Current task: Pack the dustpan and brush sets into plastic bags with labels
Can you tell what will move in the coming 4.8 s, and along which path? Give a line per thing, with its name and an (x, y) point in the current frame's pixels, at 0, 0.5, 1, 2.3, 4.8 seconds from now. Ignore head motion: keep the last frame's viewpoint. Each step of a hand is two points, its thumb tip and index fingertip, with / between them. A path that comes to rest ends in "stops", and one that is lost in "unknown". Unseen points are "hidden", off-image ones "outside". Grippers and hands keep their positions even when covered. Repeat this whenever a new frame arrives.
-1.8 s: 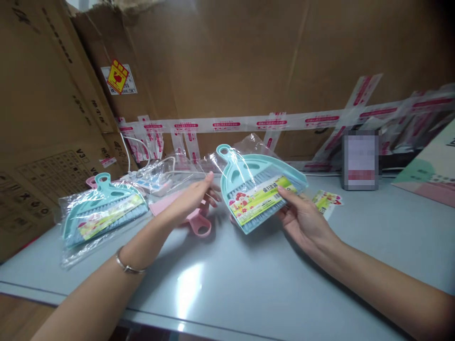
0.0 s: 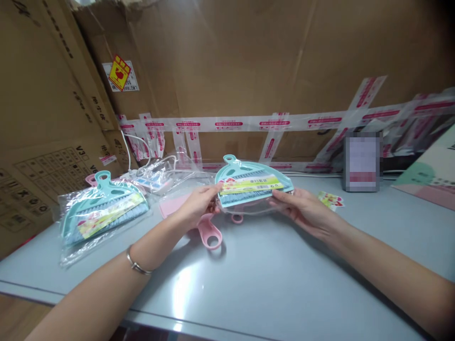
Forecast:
teal dustpan: (250, 181) (256, 176) (247, 176) (254, 173) (426, 235)
teal hand brush: (247, 176) (253, 173) (246, 172) (254, 171) (425, 231)
green and yellow label card: (250, 185) (256, 177) (245, 181) (249, 187) (425, 247)
clear plastic bag: (250, 187) (254, 187) (246, 179) (250, 175) (423, 242)
pink dustpan: (185, 209) (185, 209) (185, 209) (185, 209) (177, 214)
left hand: (225, 182)/(226, 196) (250, 219)/(241, 183) (217, 178)/(215, 187) (222, 190)/(220, 174) (204, 235)/(210, 242)
right hand: (269, 191)/(270, 187) (276, 184)/(278, 191) (287, 195)/(284, 168) (277, 196)/(280, 184) (316, 170)/(316, 162)

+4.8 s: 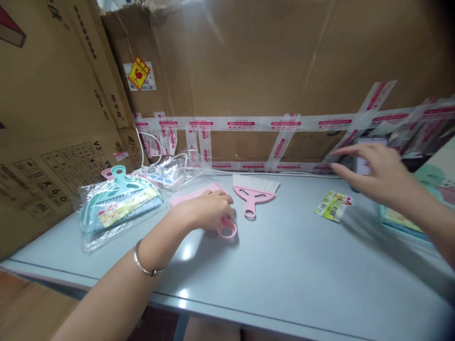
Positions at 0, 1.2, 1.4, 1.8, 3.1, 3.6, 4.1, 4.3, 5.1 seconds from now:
pink dustpan: (200, 202) (226, 168) (235, 174) (247, 180) (247, 225) (267, 236) (270, 242) (269, 246) (268, 250)
pink brush with white bristles: (255, 192) (266, 195) (269, 193) (292, 183) (278, 221) (275, 229) (272, 234) (270, 235) (267, 238)
left hand: (222, 225)/(228, 231) (241, 179)/(213, 163) (245, 175)/(219, 166) (236, 165)/(223, 166) (250, 183)/(250, 200) (256, 188)/(257, 208) (267, 203)/(249, 218) (266, 202)/(248, 218) (263, 204)/(247, 219)
right hand: (330, 166)/(330, 159) (275, 204)/(268, 208) (279, 204)/(270, 204) (296, 184)/(282, 183) (276, 196)/(275, 196) (270, 200)/(275, 202) (264, 205)/(268, 202) (263, 204)/(267, 218) (259, 211)/(267, 222)

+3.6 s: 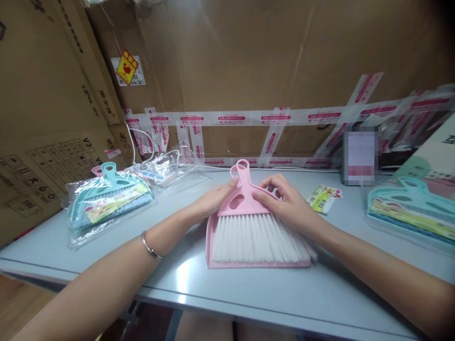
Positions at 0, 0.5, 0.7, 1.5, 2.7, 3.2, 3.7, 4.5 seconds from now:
pink dustpan: (249, 227) (251, 233) (249, 237) (249, 241) (247, 228) (245, 224) stops
pink brush with white bristles: (250, 218) (249, 223) (246, 225) (245, 227) (243, 220) (239, 216) (244, 212) (244, 209)
green and yellow label card: (324, 198) (324, 198) (324, 198) (324, 198) (321, 200) (302, 180) (312, 199) (253, 230)
left hand: (240, 181)/(243, 200) (249, 195)/(233, 210) (249, 194)/(232, 210) (247, 197)/(231, 212) (242, 193)/(227, 208) (239, 191)/(225, 206) (242, 192)/(239, 203) (249, 220)/(251, 203)
right hand: (253, 192)/(259, 194) (248, 197)/(254, 195) (247, 197)/(252, 211) (244, 204)/(252, 215) (317, 185)/(334, 189) (301, 172)/(305, 167) (281, 182)/(285, 192) (241, 226)/(252, 212)

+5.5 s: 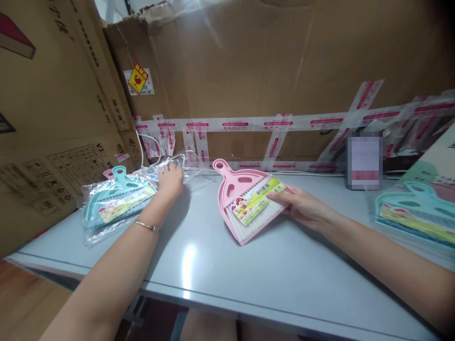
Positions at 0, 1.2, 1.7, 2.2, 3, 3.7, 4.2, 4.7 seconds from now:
pink dustpan: (247, 202) (245, 193) (248, 187) (247, 185) (251, 181) (249, 186) (248, 180) (249, 174)
pink brush with white bristles: (244, 194) (242, 184) (245, 180) (245, 179) (251, 176) (246, 182) (245, 174) (247, 168)
green and yellow label card: (257, 201) (256, 195) (253, 192) (254, 190) (256, 188) (252, 188) (249, 183) (251, 178)
clear plastic bag: (181, 169) (237, 166) (243, 168) (245, 171) (250, 172) (250, 184) (248, 180) (249, 177)
left hand: (182, 182)/(180, 173) (241, 189)/(242, 191) (239, 192)/(236, 197) (221, 168)/(229, 168) (239, 194)/(240, 182) (231, 186)/(234, 191) (240, 195)/(239, 185) (241, 194)/(234, 171)
right hand: (265, 195)/(261, 188) (259, 195)/(257, 189) (264, 191)/(263, 185) (266, 190)/(265, 182) (273, 184)/(280, 187) (271, 192)/(262, 182) (269, 193)/(268, 189) (270, 191)/(269, 184)

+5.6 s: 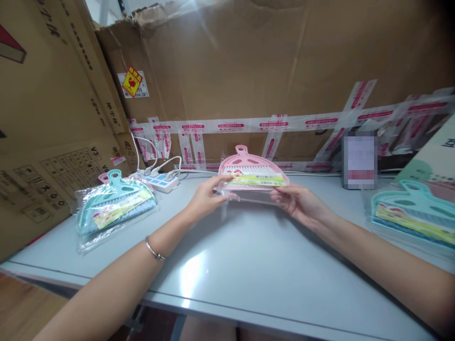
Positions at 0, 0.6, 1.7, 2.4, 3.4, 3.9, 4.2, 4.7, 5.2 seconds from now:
pink dustpan: (250, 172) (246, 176) (249, 181) (238, 184) (256, 183) (241, 191) (240, 188) (243, 198) (211, 166)
pink brush with white bristles: (249, 169) (244, 172) (248, 177) (233, 178) (250, 176) (237, 186) (240, 185) (245, 196) (265, 153)
green and yellow label card: (254, 179) (249, 182) (250, 197) (246, 194) (280, 199) (282, 220) (291, 168) (284, 171) (284, 171)
clear plastic bag: (249, 178) (245, 180) (247, 184) (239, 196) (185, 179) (165, 165) stops
left hand: (236, 197)/(236, 176) (227, 181)/(229, 184) (236, 195)/(233, 175) (215, 174)/(213, 171) (190, 156)/(157, 133) (215, 170)/(220, 167) (220, 170)/(221, 163) (230, 176)/(232, 166) (206, 153)/(199, 147)
right hand: (274, 189)/(275, 184) (266, 191)/(272, 184) (266, 189)/(274, 184) (263, 202)/(262, 206) (275, 182)/(271, 178) (268, 194)/(262, 195) (292, 163)/(305, 151) (265, 173)/(264, 167) (269, 154)/(269, 159)

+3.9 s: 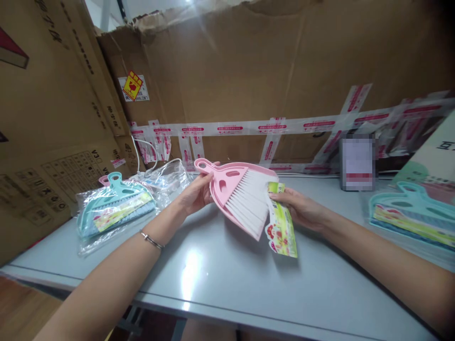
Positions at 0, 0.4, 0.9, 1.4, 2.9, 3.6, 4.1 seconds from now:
teal dustpan: (414, 211) (414, 211) (414, 211) (414, 211) hidden (260, 183) (261, 183)
teal hand brush: (412, 208) (412, 208) (412, 208) (412, 208) hidden (256, 178) (257, 179)
green and yellow label card: (412, 223) (412, 223) (412, 223) (412, 223) hidden (270, 193) (286, 189)
clear plastic bag: (410, 217) (410, 217) (410, 217) (410, 217) hidden (252, 180) hidden
pink dustpan: (240, 194) (239, 191) (242, 202) (210, 170) (221, 188) stops
pink brush with white bristles: (236, 189) (239, 188) (244, 198) (263, 156) (252, 189) stops
green and yellow label card: (280, 223) (289, 171) (282, 175) stops
left hand: (215, 174)/(220, 170) (219, 173)/(220, 167) (229, 180)/(231, 169) (205, 157)/(199, 152) (258, 177)/(247, 165) (218, 154)/(228, 157) unknown
right hand: (267, 197)/(261, 198) (290, 166)/(303, 154) (264, 176)/(262, 171) (267, 159)/(267, 163) unknown

